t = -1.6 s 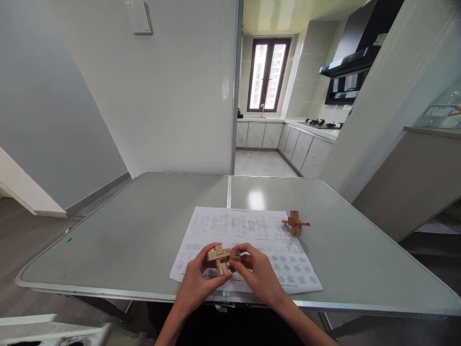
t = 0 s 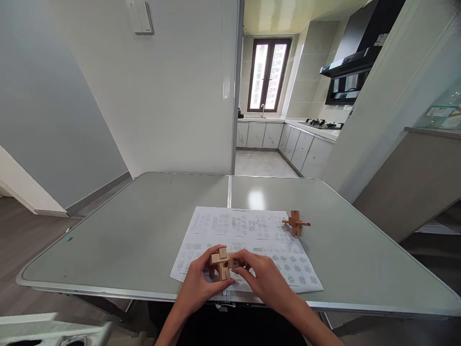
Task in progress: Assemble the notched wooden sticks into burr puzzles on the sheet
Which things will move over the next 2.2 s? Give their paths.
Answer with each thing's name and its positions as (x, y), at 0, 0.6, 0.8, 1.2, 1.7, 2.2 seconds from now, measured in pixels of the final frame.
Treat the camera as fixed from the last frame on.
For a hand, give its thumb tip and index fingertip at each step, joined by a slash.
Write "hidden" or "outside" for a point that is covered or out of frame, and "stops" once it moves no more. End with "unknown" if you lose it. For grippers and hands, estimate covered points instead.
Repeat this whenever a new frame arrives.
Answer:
light wooden burr puzzle: (223, 262) (224, 266) (222, 264) (223, 265) (226, 268) (276, 240)
right hand: (236, 268)/(230, 265) (229, 270)/(227, 267) (232, 268)/(226, 257) (233, 262)/(232, 268) (236, 261)/(239, 276) (282, 242)/(284, 248)

